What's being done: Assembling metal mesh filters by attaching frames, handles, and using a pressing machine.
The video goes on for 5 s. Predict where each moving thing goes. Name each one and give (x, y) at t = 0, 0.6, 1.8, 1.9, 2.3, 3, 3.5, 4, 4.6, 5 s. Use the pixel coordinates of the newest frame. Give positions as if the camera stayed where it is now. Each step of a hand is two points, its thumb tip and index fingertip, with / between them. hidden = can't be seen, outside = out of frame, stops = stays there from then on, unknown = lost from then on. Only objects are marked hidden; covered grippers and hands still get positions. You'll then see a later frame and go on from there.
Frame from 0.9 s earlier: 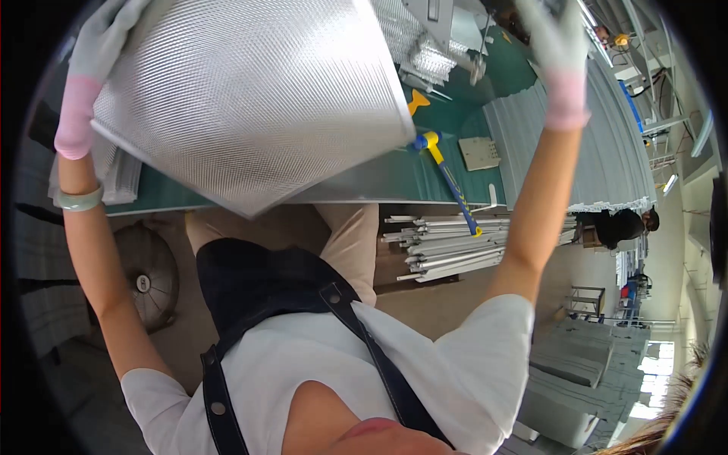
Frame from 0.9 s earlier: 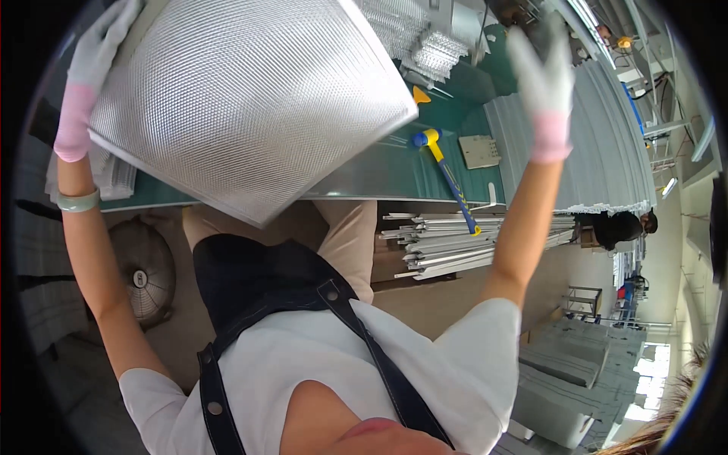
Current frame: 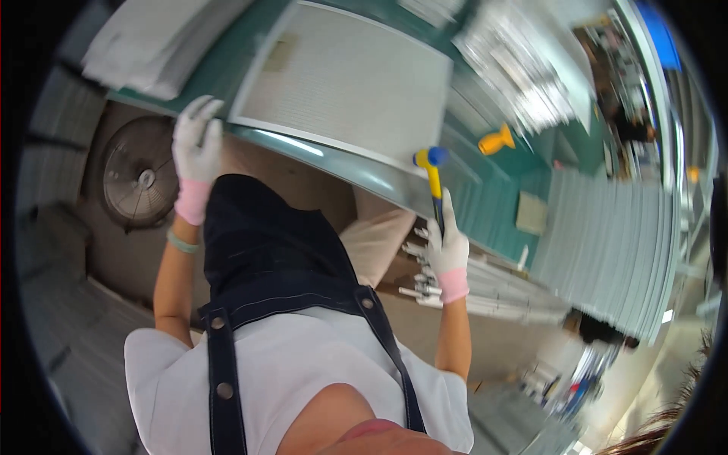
framed metal mesh filter: (347, 86) (347, 86) (359, 79) (349, 93) (348, 94) (133, 124) (207, 147) (236, 146) (232, 153) (284, 148)
yellow and blue mallet: (437, 193) (253, 122) (467, 108) (475, 124) (464, 103) (495, 233) stops
left hand: (214, 122)/(219, 102) (240, 214)/(241, 199) (317, 157)/(318, 132) (299, 165)/(299, 141) (328, 187)/(343, 163) unknown
right hand: (430, 223)/(445, 194) (291, 162)/(288, 119) (455, 123)/(480, 102) (464, 134)/(484, 112) (455, 116)/(469, 92) (419, 154)/(432, 131) (436, 226)/(365, 203) (431, 257)/(381, 219) (382, 270)/(372, 232) (412, 293)/(418, 242)

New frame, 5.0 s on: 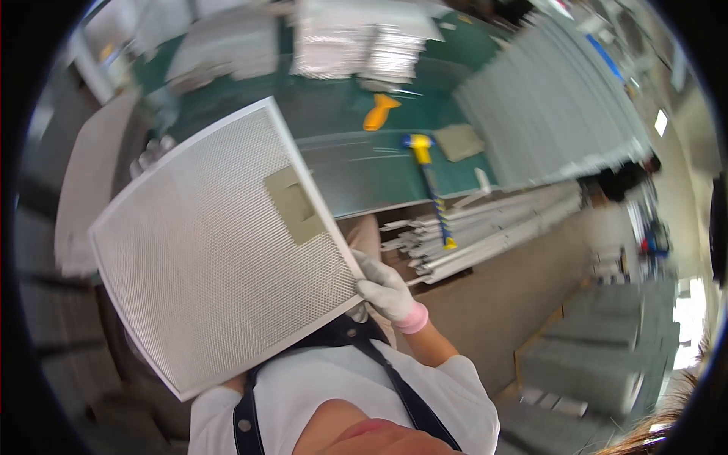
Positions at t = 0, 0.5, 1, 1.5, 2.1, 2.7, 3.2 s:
framed metal mesh filter: (222, 248) (609, 106) (595, 63) (593, 61) hidden hidden hidden
left hand: (154, 247)/(161, 225) (251, 172)/(264, 155) (206, 198)/(218, 182) (225, 226)/(230, 212) (247, 279)/(251, 261) (199, 236)/(196, 206) (192, 220)/(194, 195)
right hand: (358, 281)/(344, 241) (653, 237)/(655, 212) (653, 145)/(642, 144) (503, 299)/(499, 293) (418, 215)/(415, 200) (341, 194)/(349, 169) (333, 190)/(342, 166)

